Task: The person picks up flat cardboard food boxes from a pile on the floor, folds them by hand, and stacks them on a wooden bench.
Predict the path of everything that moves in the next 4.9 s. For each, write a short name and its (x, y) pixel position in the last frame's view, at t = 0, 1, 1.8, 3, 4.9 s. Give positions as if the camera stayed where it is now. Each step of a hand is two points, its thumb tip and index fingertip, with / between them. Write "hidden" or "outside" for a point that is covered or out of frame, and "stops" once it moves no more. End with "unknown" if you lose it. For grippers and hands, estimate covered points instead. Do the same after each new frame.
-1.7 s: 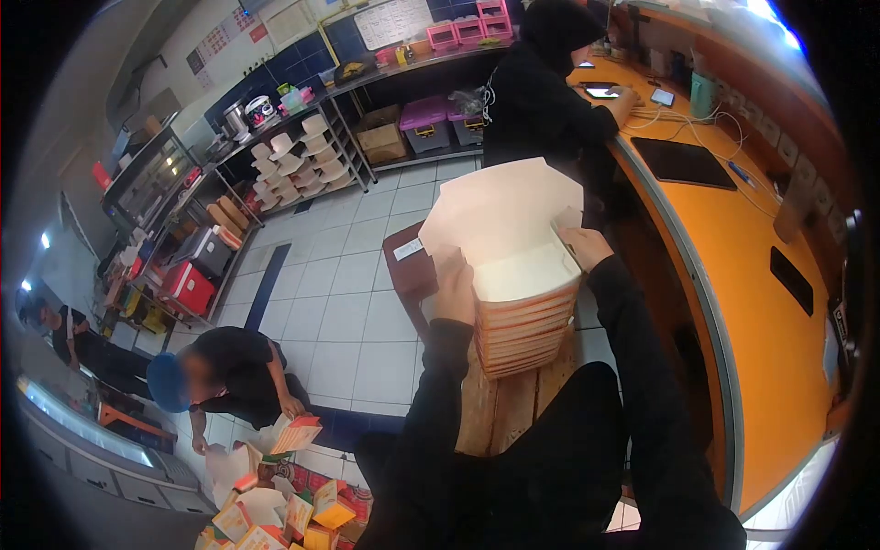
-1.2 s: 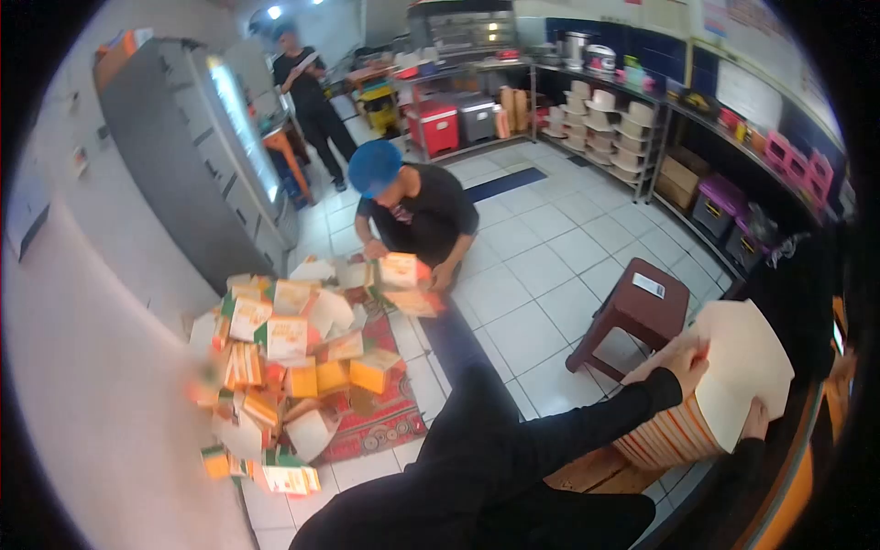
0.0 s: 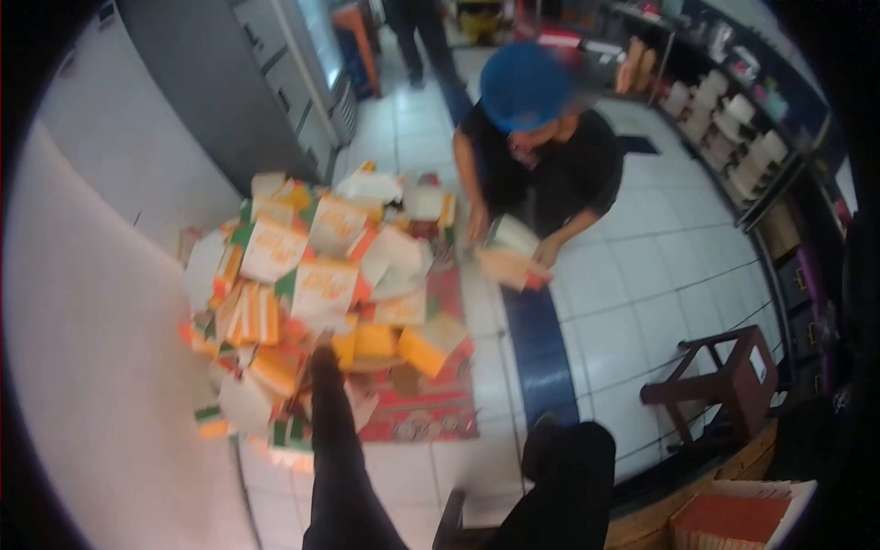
white and orange cardboard food box: hidden (675, 443) hidden hidden (783, 505)

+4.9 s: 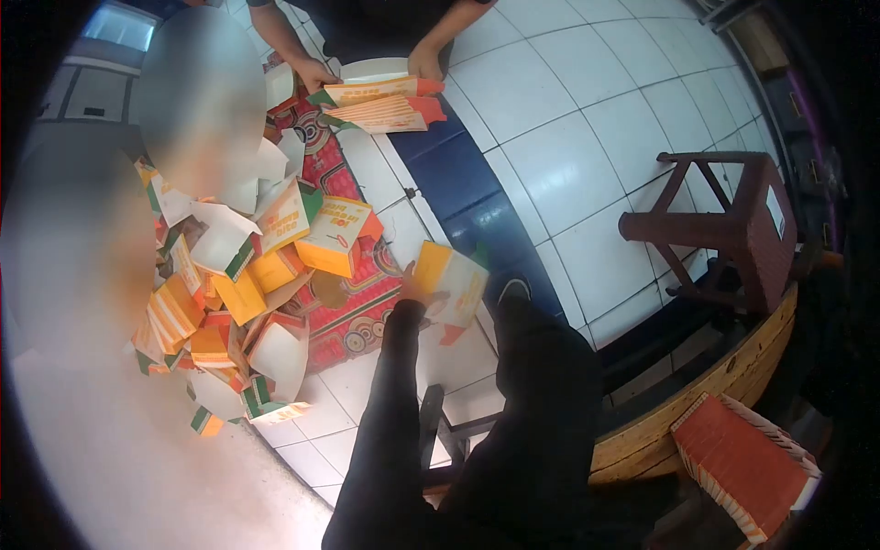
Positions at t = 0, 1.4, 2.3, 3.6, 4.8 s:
white and orange cardboard food box: hidden (813, 442) (800, 448) (805, 426) (805, 426)
white and orange cardboard food box: (279, 355) (279, 355) (279, 355) (279, 355) (688, 290)

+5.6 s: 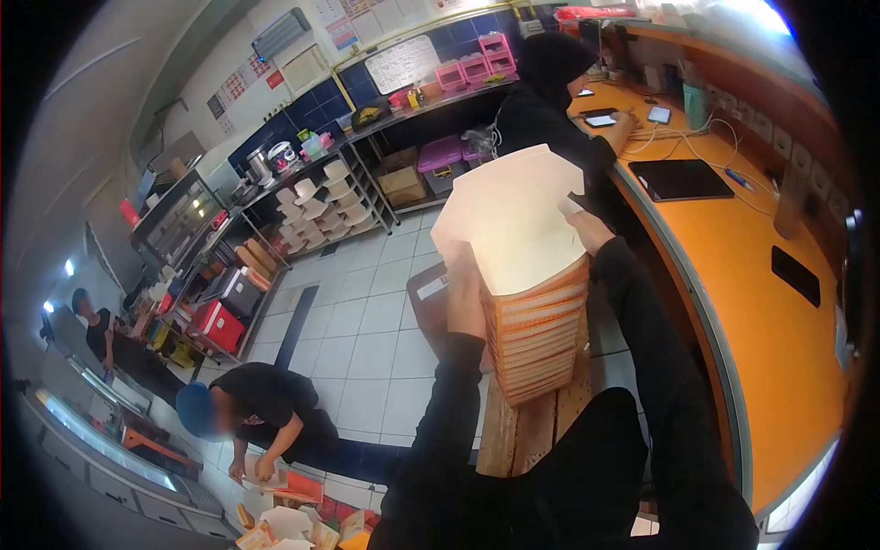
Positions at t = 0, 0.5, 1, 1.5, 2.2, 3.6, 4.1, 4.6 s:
white and orange cardboard food box: (520, 231) (525, 242) (525, 235) (530, 234) (539, 231) (500, 262) (502, 253) (508, 235)
left hand: (469, 272)/(472, 265) (468, 269)/(473, 264) (472, 256)/(478, 255) (481, 252)/(483, 255) (488, 242)/(489, 247) (452, 285)/(455, 281) (425, 326)/(423, 322) outside
right hand: (567, 211)/(559, 214) (561, 219)/(561, 225) (558, 216)/(567, 226) (562, 215)/(572, 225) (572, 215)/(574, 218) (554, 246)/(550, 259) (588, 271)/(579, 260) (603, 384)/(602, 377)

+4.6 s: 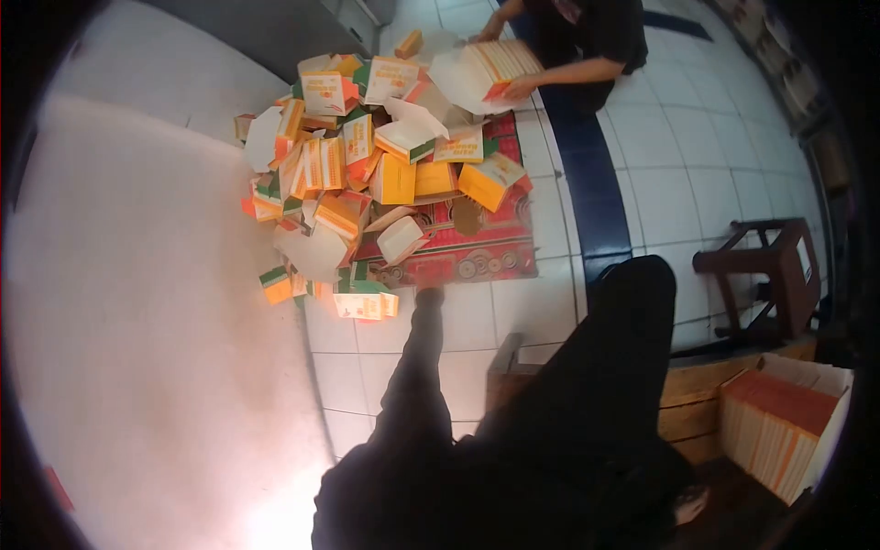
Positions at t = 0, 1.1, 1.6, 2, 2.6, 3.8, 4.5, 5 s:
white and orange cardboard food box: (400, 239) (546, 239) hidden hidden hidden hidden (785, 383) (785, 383)
left hand: (435, 260)/(430, 257) (495, 234)/(497, 224) unknown
right hand: (705, 491)/(709, 484) (726, 409)/(731, 396) unknown

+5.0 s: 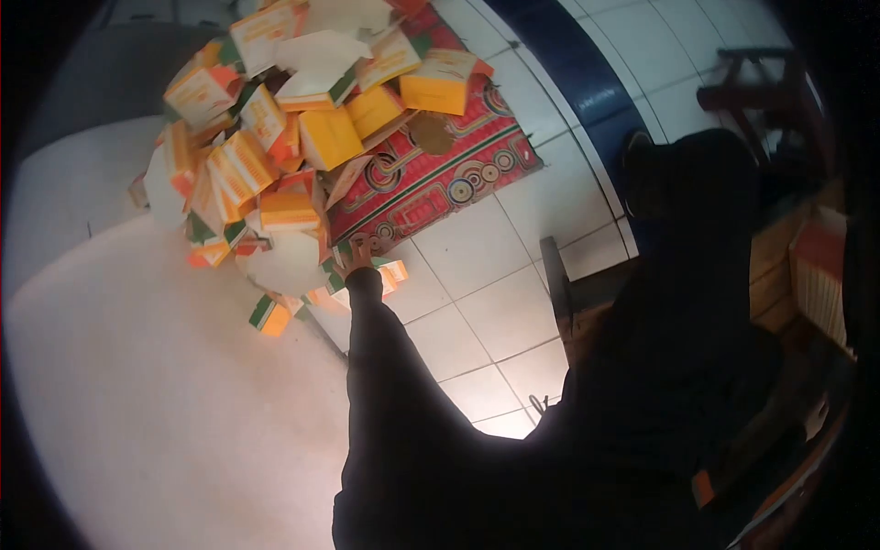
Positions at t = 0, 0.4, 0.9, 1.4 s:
green, white and orange food box: (374, 280) (385, 265) (788, 284) (785, 397)
green, white and orange food box: (393, 275) (408, 254) hidden hidden
left hand: (365, 264)/(363, 233) (381, 262)/(370, 249) (759, 329)/(781, 319) (826, 351)/(834, 335)
right hand: (823, 387)/(824, 384) (814, 404)/(816, 397) unknown

